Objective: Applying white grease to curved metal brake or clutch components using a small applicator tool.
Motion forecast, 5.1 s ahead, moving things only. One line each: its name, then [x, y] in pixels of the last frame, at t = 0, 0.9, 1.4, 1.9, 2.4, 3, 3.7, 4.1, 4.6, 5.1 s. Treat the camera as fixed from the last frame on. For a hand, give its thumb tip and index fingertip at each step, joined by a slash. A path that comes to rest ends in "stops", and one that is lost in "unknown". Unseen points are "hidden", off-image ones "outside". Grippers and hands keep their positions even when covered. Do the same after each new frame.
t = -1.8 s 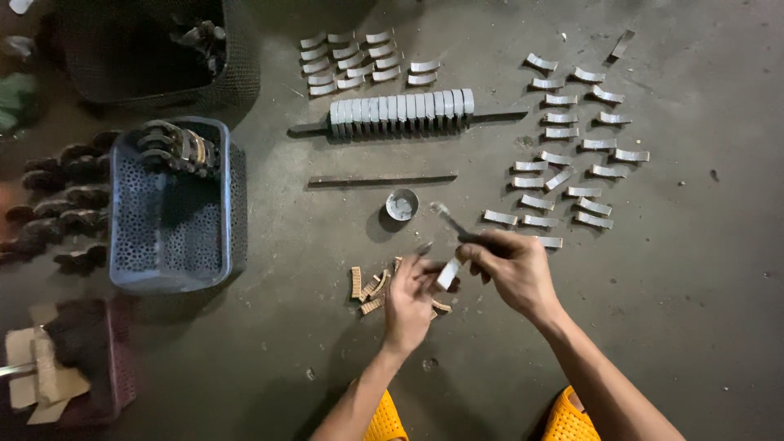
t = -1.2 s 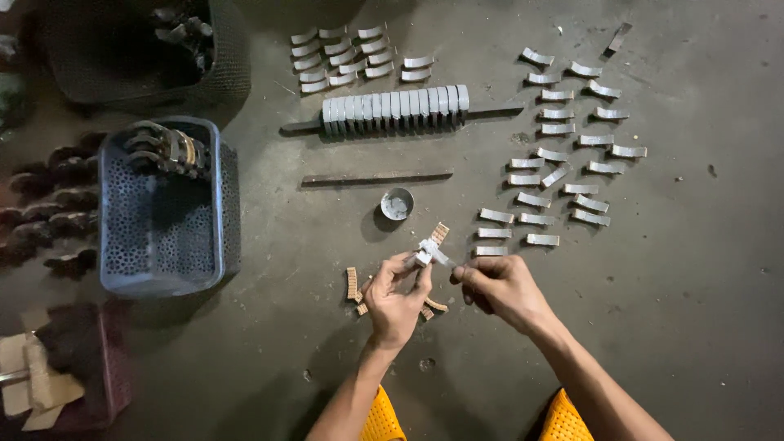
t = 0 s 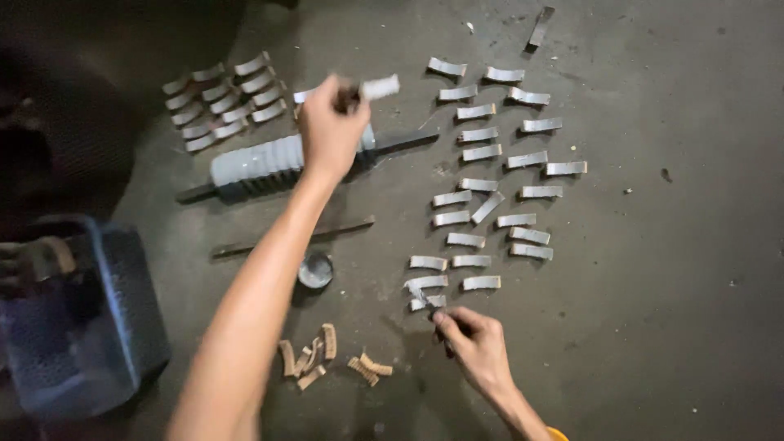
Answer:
small metal applicator with dark handle: [431, 309] [420, 298] [405, 303] [392, 306] [381, 282] [362, 292] [370, 324] [367, 333] [412, 285] [382, 295]
small round grease cup: [315, 271] [315, 271] [349, 305] [353, 309] [323, 291] stops
curved brake lining piece: [377, 88] [400, 87] stops
curved brake lining piece: [287, 358] [287, 358] [287, 358] [287, 358] [300, 355] [312, 352] [319, 342] [326, 348] [348, 339] [372, 360]
left hand: [365, 97]/[352, 98] [363, 294]/[306, 254] [375, 309]/[339, 273] [383, 312]/[347, 288] [313, 302]/[301, 288] [308, 338]/[303, 326] [337, 353]/[323, 346] [346, 354]/[324, 369] [339, 348]/[334, 329] [379, 368]/[359, 343]
right hand: [441, 322]/[438, 326] [432, 315]/[430, 298] [409, 306]/[399, 296] [404, 309]/[405, 315] [388, 291]/[396, 278] [374, 300]/[374, 283] [385, 336]/[386, 337] [385, 347]/[387, 336] [425, 306]/[421, 299] [394, 326]/[391, 312]

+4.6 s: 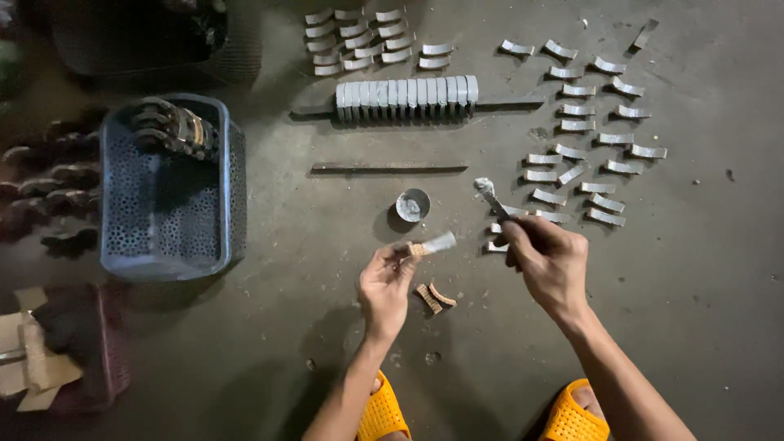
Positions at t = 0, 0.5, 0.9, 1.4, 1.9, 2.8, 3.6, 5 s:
small metal applicator with dark handle: [499, 208] [469, 214] [463, 249] [461, 256] [491, 239] [514, 265] [521, 274] [470, 251]
curved brake lining piece: [432, 245] [456, 261] [438, 238] [442, 240] [439, 243] [559, 46] [577, 36] [597, 48]
left hand: [414, 259]/[411, 243] [450, 280]/[437, 254] [436, 265]/[424, 255] [438, 265]/[423, 260] [434, 270]/[423, 256] [538, 47]/[529, 34] [545, 81]/[570, 45] [385, 278]/[393, 265]
right hand: [508, 226]/[502, 223] [476, 241]/[472, 231] [476, 257]/[467, 263] [477, 269]/[475, 261] [504, 250]/[502, 243] [516, 273]/[524, 263] [525, 283]/[533, 274] [476, 261]/[481, 250]

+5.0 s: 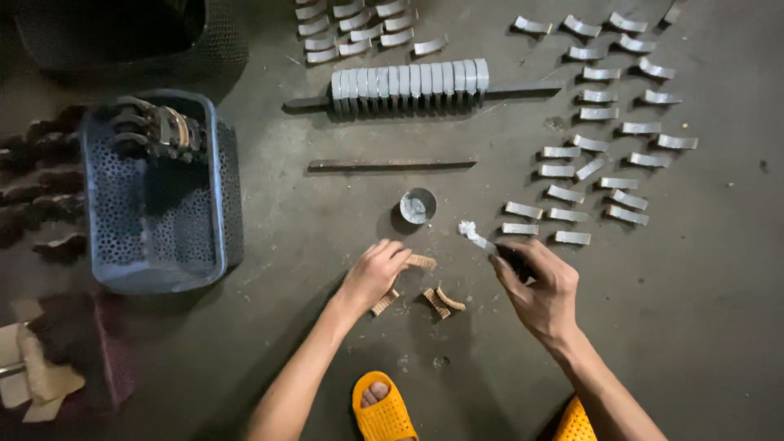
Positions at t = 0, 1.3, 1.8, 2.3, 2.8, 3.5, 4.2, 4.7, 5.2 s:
small metal applicator with dark handle: [490, 247] [491, 248] [513, 231] [501, 221] [486, 253] [524, 233] [503, 293] [512, 273] [493, 268]
curved brake lining piece: [419, 261] [466, 254] [468, 283] [483, 274] [461, 252] [470, 257] outside outside outside
left hand: [399, 267]/[408, 255] [466, 276]/[447, 275] [449, 264]/[459, 245] [476, 293]/[462, 269] [458, 275]/[447, 271] [454, 284]/[442, 275] outside [442, 39]/[418, 72] [396, 275]/[381, 267]
right hand: [496, 259]/[503, 246] [508, 261]/[505, 250] [522, 257]/[517, 245] [506, 250]/[504, 241] [505, 269]/[495, 264] [536, 250]/[534, 247] [510, 304]/[519, 295] [517, 283]/[521, 273] [499, 278]/[503, 264]

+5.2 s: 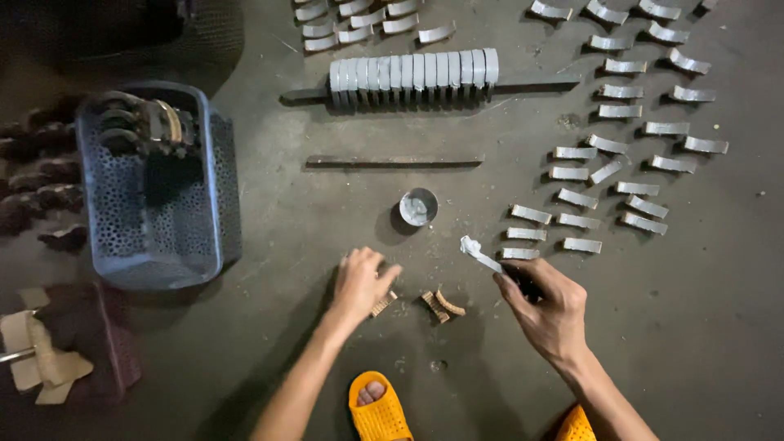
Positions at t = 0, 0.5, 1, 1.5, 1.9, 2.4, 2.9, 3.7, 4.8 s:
small metal applicator with dark handle: [495, 266] [486, 261] [486, 258] [482, 260] [491, 267] [543, 220] [491, 209] [504, 235] [601, 269]
curved brake lining piece: [384, 268] [375, 265] [383, 256] [467, 248] [470, 250] [466, 252] [470, 261] [461, 240] [581, 168]
left hand: [397, 270]/[382, 262] [383, 266]/[372, 245] [377, 268]/[370, 264] [463, 279]/[448, 272] [467, 279]/[449, 276] [446, 264]/[444, 243] [464, 269]/[455, 246] [459, 261]/[440, 258] [554, 178]/[540, 172]
right hand: [501, 276]/[505, 262] [492, 275]/[496, 261] [496, 270]/[501, 258] [496, 279]/[486, 282] [511, 286]/[507, 274] [557, 241]/[550, 234] [500, 239]/[497, 228] [524, 255]/[521, 256] [597, 283]/[600, 273]

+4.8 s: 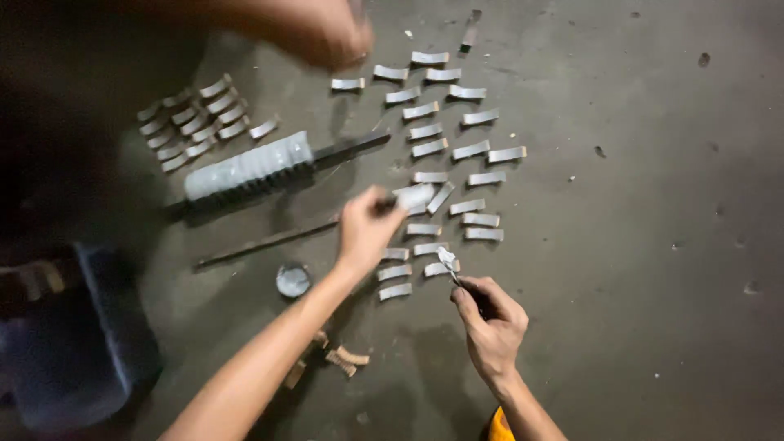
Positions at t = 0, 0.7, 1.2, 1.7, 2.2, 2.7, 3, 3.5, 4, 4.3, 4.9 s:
small metal applicator with dark handle: [458, 278] [442, 252] [351, 267] [323, 298] [323, 308] [322, 317] [330, 295] [336, 294] [342, 287] [335, 283] [335, 314]
curved brake lining piece: [413, 197] [430, 69] stops
curved brake lining piece: hidden hidden hidden hidden [239, 332] [248, 332] [256, 334] [290, 324] [292, 353] [311, 348] [276, 324]
curved brake lining piece: [321, 338] [321, 338] [321, 338] [289, 333] [282, 336] [273, 339] stops
left hand: [404, 209]/[393, 207] [418, 99]/[404, 101] [293, 320]/[291, 306] [292, 332]/[292, 326] [289, 337]/[265, 336] [297, 334]/[270, 344] [302, 339]/[275, 348] [303, 325]/[301, 312] [295, 323]/[307, 311] [326, 326]/[338, 306] [311, 332]/[294, 329]
right hand: [458, 292]/[459, 282] [444, 264]/[447, 254] [356, 276]/[362, 262] [330, 310]/[329, 296] [340, 322]/[340, 331] [342, 329]/[343, 322] [343, 305]/[346, 294] [355, 310]/[347, 293] [354, 307]/[348, 293] [348, 310]/[348, 295] [345, 325]/[349, 335]

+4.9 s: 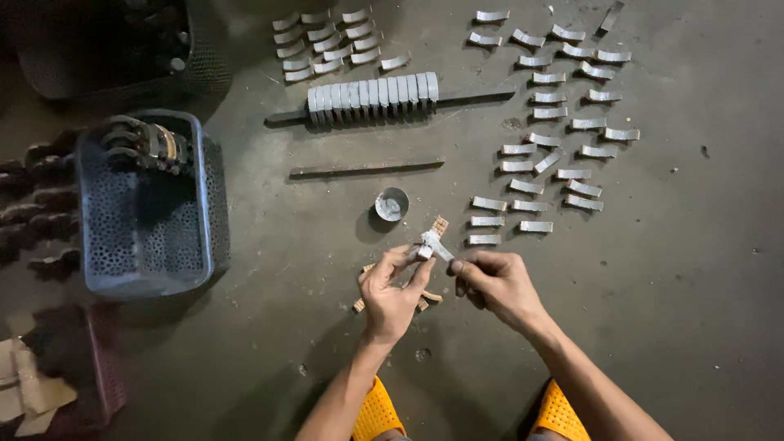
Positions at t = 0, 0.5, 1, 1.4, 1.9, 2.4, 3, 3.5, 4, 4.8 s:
small metal applicator with dark handle: [446, 255] [461, 250] [480, 244] [476, 289] [490, 282] [473, 223] [453, 239] [453, 244] [467, 236] [459, 214]
curved brake lining piece: [432, 238] [436, 241] [410, 224] [479, 12] [519, 11] [528, 8] stops
curved brake lining piece: [369, 268] [369, 268] [369, 268] [369, 268] [369, 268] [369, 268] [387, 243] [416, 245] [429, 250] [452, 263]
left hand: [429, 263]/[416, 256] [434, 267]/[416, 266] [397, 248]/[389, 240] [461, 23]/[454, 15] [494, 14]/[487, 12] [353, 267]/[349, 257] [386, 268]/[378, 258] [418, 270]/[400, 267] [425, 275]/[408, 270] [445, 283]/[435, 260]
right hand: [457, 265]/[454, 277] [471, 260]/[469, 251] [494, 260]/[489, 257] [487, 300]/[488, 299] [503, 292]/[504, 288] [477, 232]/[482, 223] [467, 256]/[462, 253] [474, 259]/[469, 263] [482, 252]/[477, 243] [468, 241]/[465, 234]

